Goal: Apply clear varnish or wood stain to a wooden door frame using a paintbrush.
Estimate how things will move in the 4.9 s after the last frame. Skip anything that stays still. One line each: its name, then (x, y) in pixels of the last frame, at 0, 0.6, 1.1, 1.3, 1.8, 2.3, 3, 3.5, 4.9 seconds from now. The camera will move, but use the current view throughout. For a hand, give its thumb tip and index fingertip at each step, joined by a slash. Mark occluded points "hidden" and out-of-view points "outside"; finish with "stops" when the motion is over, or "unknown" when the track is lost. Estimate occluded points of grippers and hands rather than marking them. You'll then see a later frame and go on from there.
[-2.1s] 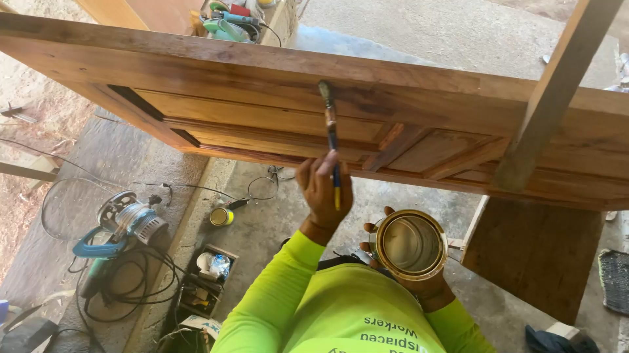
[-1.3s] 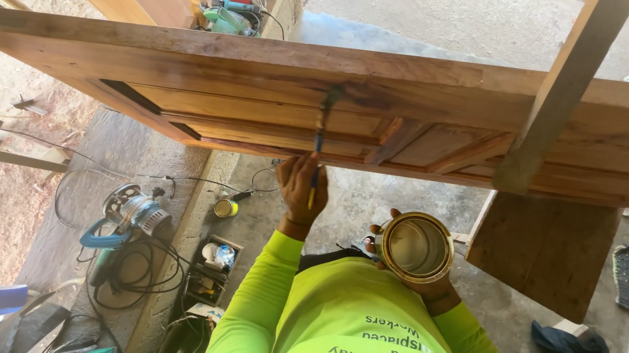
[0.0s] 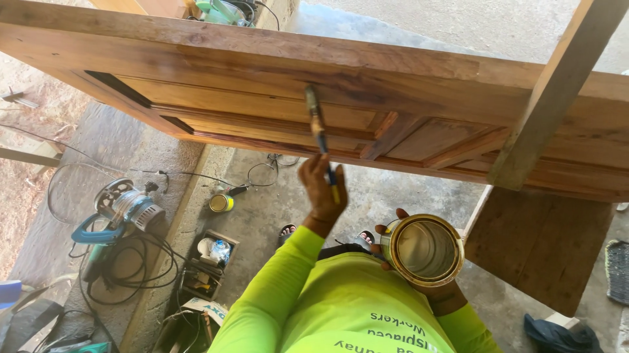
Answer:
blue and yellow paintbrush: (323, 146) (389, 155) (301, 143) (269, 142) (308, 147) (160, 133) (218, 127) (157, 128) (189, 140)
open gold-rimmed varnish can: (425, 250) (430, 251) (427, 250) (425, 251) (405, 243) (352, 233) (343, 228) (330, 228) (330, 232)
left hand: (338, 165)/(326, 156) (391, 183)/(386, 168) (310, 167)/(302, 155) (291, 160)/(277, 151) (314, 173)/(306, 159) (180, 153)/(163, 144) (232, 153)/(217, 139) (170, 149)/(161, 142) (199, 160)/(189, 151)
right hand: (445, 227)/(396, 211) (446, 227)/(400, 213) (445, 227)/(396, 213) (440, 228)/(395, 215) (413, 222)/(372, 214) (368, 239)/(327, 229) (356, 240)/(317, 233) (340, 207)/(303, 203) (330, 212)/(299, 207)

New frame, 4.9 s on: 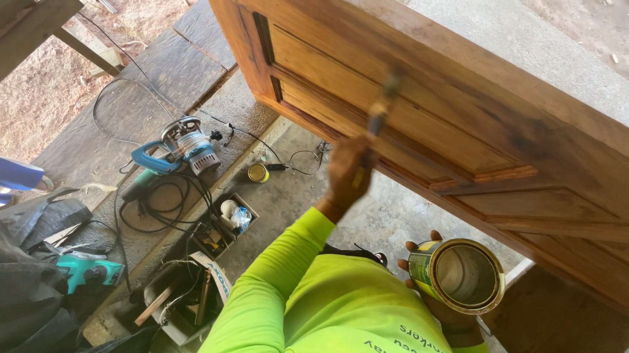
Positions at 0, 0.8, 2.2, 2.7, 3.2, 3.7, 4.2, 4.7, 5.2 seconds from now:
blue and yellow paintbrush: (374, 126) (456, 171) (371, 130) (427, 159) (474, 162) outside (625, 230) outside outside
open gold-rimmed varnish can: (462, 276) (476, 281) (466, 303) (460, 312) (513, 329) (581, 342) outside outside outside
left hand: (371, 149)/(368, 136) (444, 195)/(447, 178) (365, 152)/(363, 138) (421, 181)/(418, 166) (479, 190)/(479, 176) (610, 270)/outside (613, 258)/(628, 250) outside outside
right hand: (471, 257)/(431, 234) (492, 264)/(451, 238) (503, 301)/(446, 260) (498, 322)/(443, 269) (549, 331)/(494, 284) (616, 336)/(562, 300) outside/(602, 330) outside/(618, 344) outside/(613, 343)

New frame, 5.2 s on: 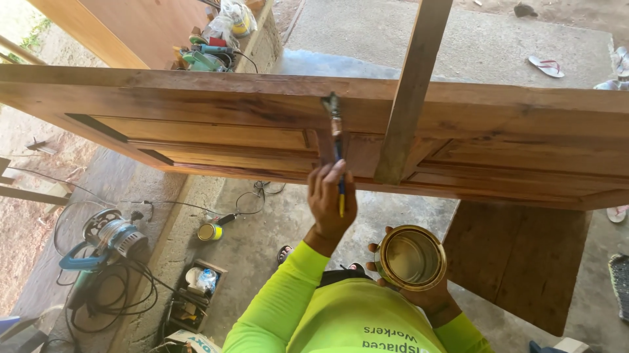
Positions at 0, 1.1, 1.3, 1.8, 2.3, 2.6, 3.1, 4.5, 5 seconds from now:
blue and yellow paintbrush: (338, 150) (358, 159) (355, 150) (316, 141) (316, 133) (199, 128) (258, 129) (151, 144) (146, 129)
open gold-rimmed varnish can: (411, 258) (416, 254) (415, 254) (404, 248) (375, 247) (355, 242) (345, 246) (341, 244) (337, 242)
left hand: (347, 175)/(340, 165) (357, 179)/(353, 169) (358, 174)/(354, 162) (328, 163)/(321, 154) (313, 154)/(306, 141) (196, 141)/(193, 133) (257, 155)/(253, 136) (153, 158)/(147, 151) (161, 145)/(155, 138)
right hand: (435, 239)/(387, 230) (440, 235)/(392, 227) (440, 233)/(390, 227) (425, 227)/(379, 222) (393, 224)/(351, 220) (376, 225)/(333, 217) (371, 229)/(325, 220) (355, 227)/(315, 225) (353, 226)/(311, 222)

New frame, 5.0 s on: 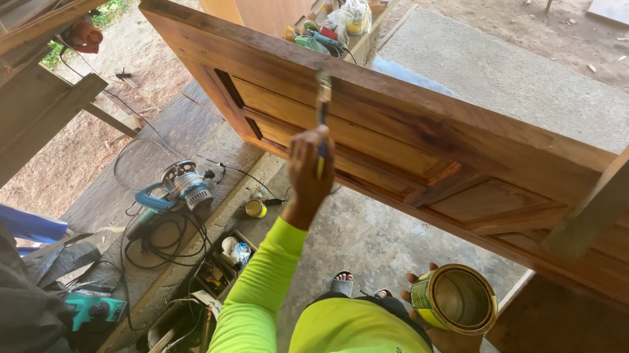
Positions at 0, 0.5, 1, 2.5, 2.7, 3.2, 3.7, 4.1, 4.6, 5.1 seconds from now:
blue and yellow paintbrush: (322, 121) (241, 47) (470, 153) (471, 194) (460, 198) (490, 212) (479, 207) (477, 256) outside outside
open gold-rimmed varnish can: (458, 299) (465, 305) (471, 305) (528, 336) (531, 343) outside outside outside outside outside
left hand: (329, 141)/(325, 132) (251, 50)/(249, 48) (470, 183)/(474, 162) (463, 217)/(472, 205) (464, 223)/(469, 213) (479, 231)/(483, 227) (487, 229)/(486, 217) (471, 274)/(473, 261) outside outside
right hand: (486, 291)/(430, 264) (489, 291)/(433, 268) (502, 306)/(445, 270) (560, 329)/(505, 294) (566, 340)/(509, 300) outside/(529, 321) outside/(524, 320) outside/(522, 321) outside/(525, 312) outside/(582, 336)

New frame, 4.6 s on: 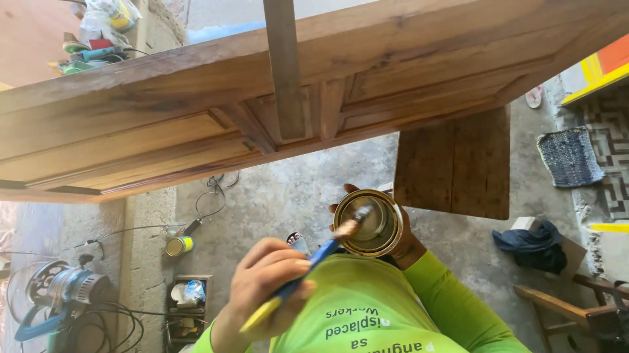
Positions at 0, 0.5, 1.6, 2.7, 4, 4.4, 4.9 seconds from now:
blue and yellow paintbrush: (319, 257) (431, 222) (440, 199) (420, 189) (310, 184) (261, 134) (236, 117)
open gold-rimmed varnish can: (368, 224) (411, 214) (423, 207) (408, 204) (363, 159) (352, 161) (355, 175)
left hand: (304, 274)/(291, 254) (432, 246)/(432, 230) (450, 206)/(443, 194) (427, 194)/(418, 184) (279, 196)/(288, 188) (256, 159)/(251, 147) (245, 139)/(234, 128)
right hand: (389, 190)/(345, 188) (436, 175)/(383, 175) (431, 165)/(386, 167) (419, 166)/(382, 168) (381, 143)/(348, 151) (366, 142)/(324, 154) (366, 156)/(327, 166)

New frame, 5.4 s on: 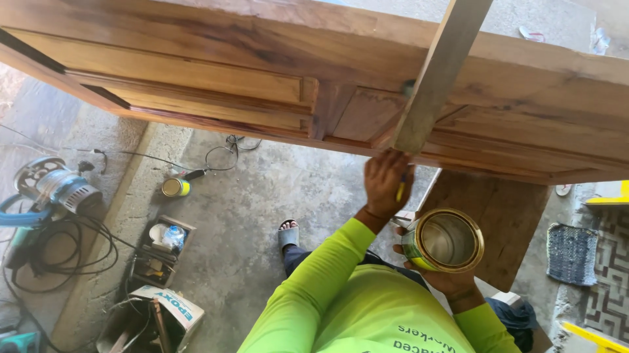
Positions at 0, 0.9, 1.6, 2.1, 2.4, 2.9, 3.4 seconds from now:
blue and yellow paintbrush: (404, 157) (346, 121) (353, 134) (368, 115) (390, 114) (475, 142) (452, 140)
open gold-rimmed varnish can: (445, 241) (494, 248) (489, 250) (491, 255) (493, 258) (495, 263) (499, 277)
left hand: (408, 167)/(403, 152) (361, 141)/(353, 133) (351, 153)/(345, 144) (361, 143)/(356, 131) (398, 139)/(391, 130) (472, 168)/(475, 155) (460, 164)/(455, 151)
right hand: (469, 229)/(415, 218) (522, 265)/(461, 259) (536, 295)/(486, 288) unknown

